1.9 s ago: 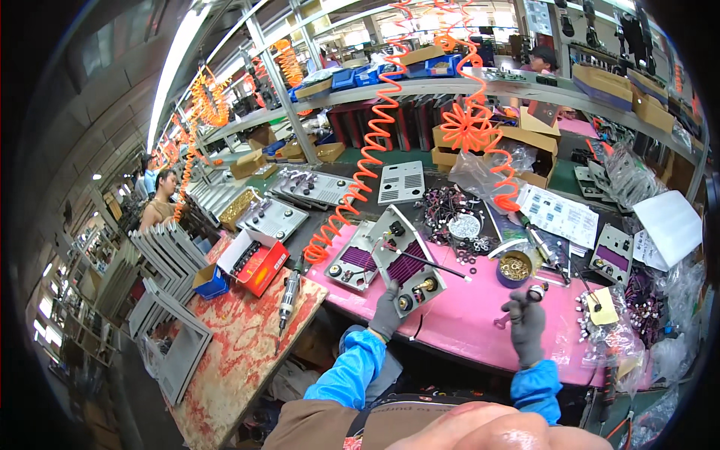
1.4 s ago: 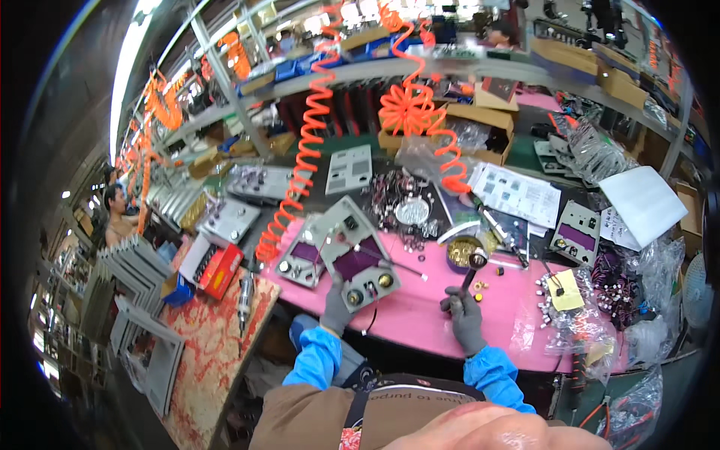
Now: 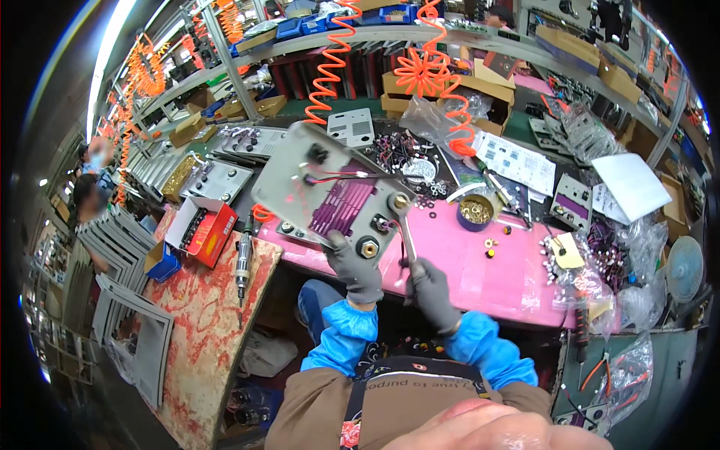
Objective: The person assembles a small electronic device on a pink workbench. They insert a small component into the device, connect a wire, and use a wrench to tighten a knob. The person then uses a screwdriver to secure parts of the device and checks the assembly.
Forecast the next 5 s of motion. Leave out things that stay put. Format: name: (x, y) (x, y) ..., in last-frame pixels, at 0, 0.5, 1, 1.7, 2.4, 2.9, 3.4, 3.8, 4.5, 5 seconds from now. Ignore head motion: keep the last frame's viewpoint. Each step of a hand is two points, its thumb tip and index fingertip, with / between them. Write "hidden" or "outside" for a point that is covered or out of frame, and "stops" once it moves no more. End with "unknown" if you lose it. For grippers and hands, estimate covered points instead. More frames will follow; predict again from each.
grey metal panel with purple vent: (335, 198) (322, 201) (321, 200) (310, 202) (312, 197) (318, 193) (316, 189) (338, 178) (302, 187) (311, 193)
steel combination wrench: (408, 242) (405, 240) (425, 255) (404, 239) (407, 239) (397, 241) (411, 256) (406, 236) (402, 251) (417, 249)
left hand: (329, 235)/(331, 222) (354, 244)/(330, 232) (299, 242)/(314, 231) (335, 244)/(314, 227) (307, 245)/(316, 221) (331, 245)/(314, 227) (284, 226)/(300, 199) (328, 225)/(337, 220) (273, 239)/(284, 207) (279, 236)/(301, 209)
right hand: (413, 263)/(400, 264) (410, 267)/(397, 271) (443, 265)/(435, 260) (414, 264)/(404, 266) (424, 265)/(417, 269) (407, 266)/(399, 274) (448, 279)/(431, 276) (410, 271)/(391, 265) (432, 277)/(417, 278) (448, 267)/(436, 271)

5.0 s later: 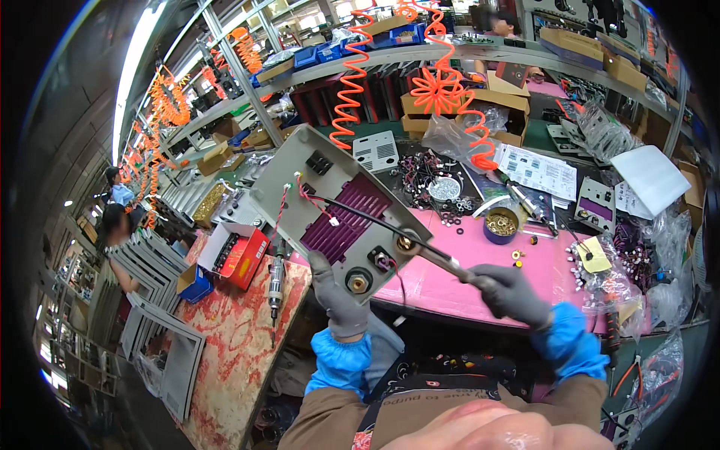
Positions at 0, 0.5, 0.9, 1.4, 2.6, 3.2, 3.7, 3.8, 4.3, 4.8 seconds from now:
grey metal panel with purple vent: (340, 211) (326, 203) (346, 208) (336, 210) (305, 231) (336, 224) (338, 232) (354, 229) (433, 251) (439, 251)
steel combination wrench: (444, 262) (441, 247) (440, 262) (420, 261) (376, 278) (399, 275) (415, 277) (447, 282) (559, 271) (560, 276)
left hand: (310, 253)/(331, 228) (300, 247)/(318, 218) (321, 232)/(335, 216) (314, 243)/(327, 227) (305, 256)/(313, 245) (331, 248)/(341, 241) (334, 260)/(338, 250) (342, 251)/(346, 242) (408, 251)/(416, 256) (464, 220)/(464, 206)
right hand: (475, 278)/(464, 283) (479, 264)/(467, 273) (469, 283)/(457, 290) (449, 291)/(436, 291) (394, 307)/(377, 309) (408, 305)/(389, 305) (422, 309)/(414, 310) (452, 312)/(446, 311) (560, 296)/(567, 291) (528, 256)/(527, 246)

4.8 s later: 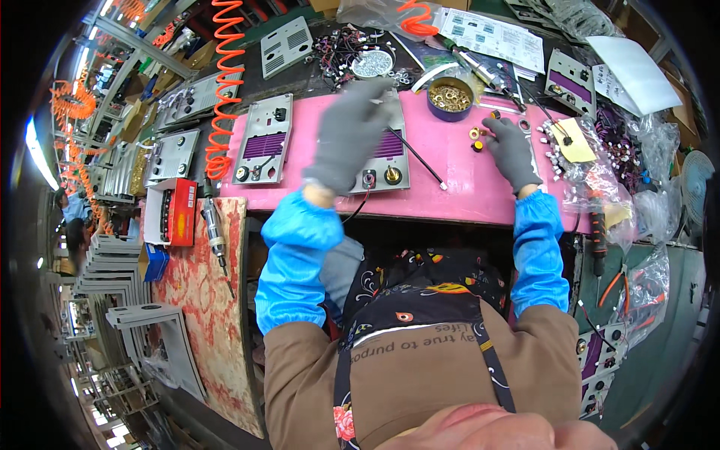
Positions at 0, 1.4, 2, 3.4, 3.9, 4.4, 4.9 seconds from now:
grey metal panel with purple vent: (385, 146) (385, 146) (385, 146) (385, 146) (385, 146) (369, 144) (378, 141)
brass washer: (474, 133) (379, 149) (390, 174) hidden hidden hidden hidden
small brass nut: (483, 132) hidden hidden hidden hidden (389, 170) (388, 175)
left hand: (391, 104)/(388, 86) (376, 155)/(375, 144) (392, 181)/(387, 165) (385, 172)/(390, 153) (359, 163)/(357, 146) (338, 166)/(327, 152) (343, 156)/(339, 148)
right hand: (488, 135)/(486, 123) (491, 132)/(492, 122) (492, 132)/(493, 123) (449, 166)/(444, 154) (431, 168)/(419, 158) (401, 164)/(385, 158) (417, 162)/(395, 141)

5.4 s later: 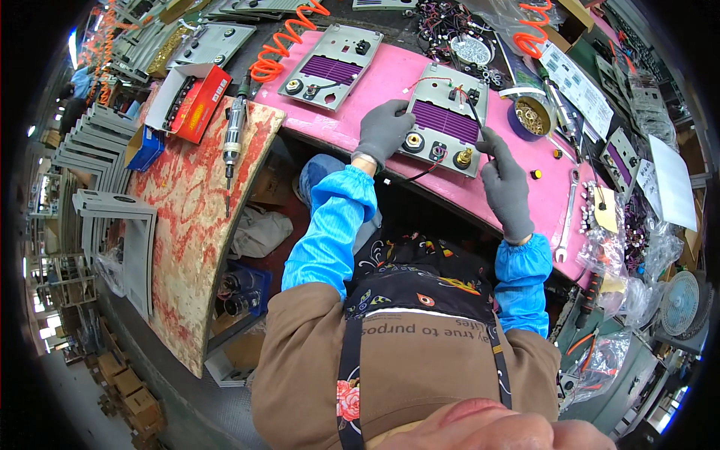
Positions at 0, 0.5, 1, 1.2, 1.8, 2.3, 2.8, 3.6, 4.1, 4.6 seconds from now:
right hand: (494, 164)/(486, 133) (499, 170)/(494, 135) (500, 170)/(496, 136) (498, 173)/(494, 139) (489, 163)/(490, 130) (485, 164)/(488, 130) (482, 160)/(485, 131) (474, 153)/(482, 131) (497, 159)/(500, 145) (509, 158)/(511, 148)

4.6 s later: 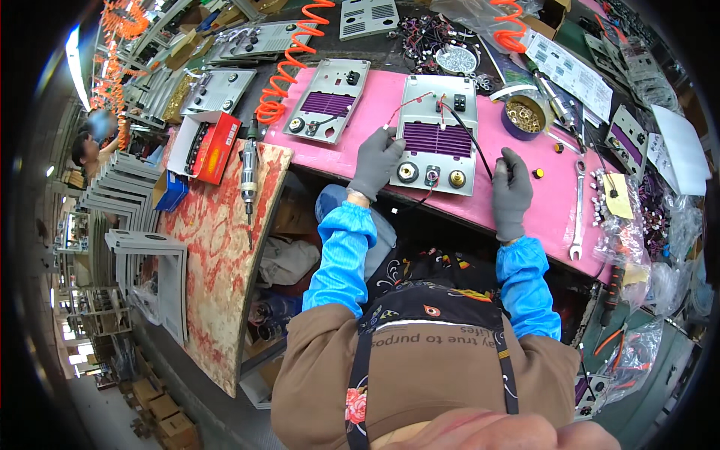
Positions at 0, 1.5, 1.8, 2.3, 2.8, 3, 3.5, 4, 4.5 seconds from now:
grey metal panel with purple vent: (438, 136) (462, 169) stops
left hand: (403, 143)/(400, 136) (428, 165)/(421, 155) (425, 163)/(419, 153) (433, 152)/(420, 143) (509, 111)/(504, 105) (501, 78)/(501, 80) (415, 99)/(419, 94) (412, 111)/(417, 106) (413, 115)/(417, 109)
right hand: (505, 163)/(506, 152) (547, 285)/(556, 294) (568, 290)/(575, 299) (549, 207)/(556, 224) (526, 195)/(530, 209) (527, 197)/(530, 209) (524, 197)/(527, 209) (683, 227)/(683, 229) (657, 195)/(657, 189)

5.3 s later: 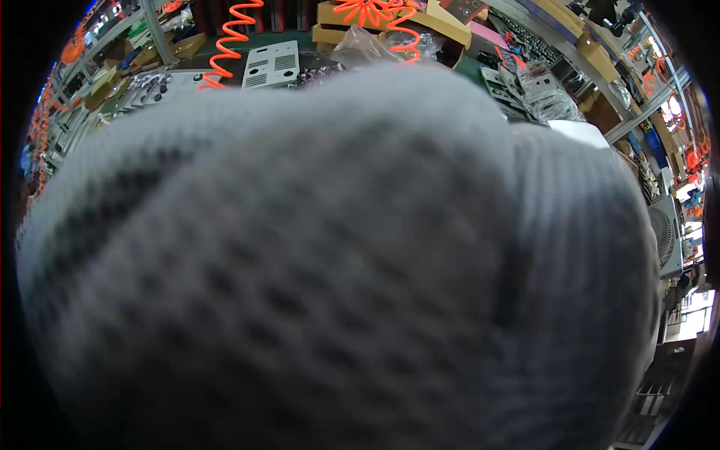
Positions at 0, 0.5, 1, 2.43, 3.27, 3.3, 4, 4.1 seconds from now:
grey metal panel with purple vent: (358, 216) (358, 216) (358, 216) (358, 216) (351, 213) (352, 213) (301, 203) (303, 210)
small component with red and black wires: hidden hidden (388, 152) (347, 248) (343, 154) (342, 154) (273, 201) (273, 209)
left hand: (491, 237)/(571, 208) (410, 281)/(464, 208) (328, 229)/(330, 210) (346, 247)/(347, 228) (337, 171)/(331, 169) (333, 170)/(326, 168) (291, 195)/(286, 167) (291, 204)/(284, 177)
right hand: (596, 171)/(595, 161) (522, 170)/(513, 161) (385, 149)/(385, 143) (361, 247)/(357, 225) (389, 194)/(389, 185) (389, 194)/(387, 185) (329, 250)/(332, 233) (337, 264)/(337, 242)

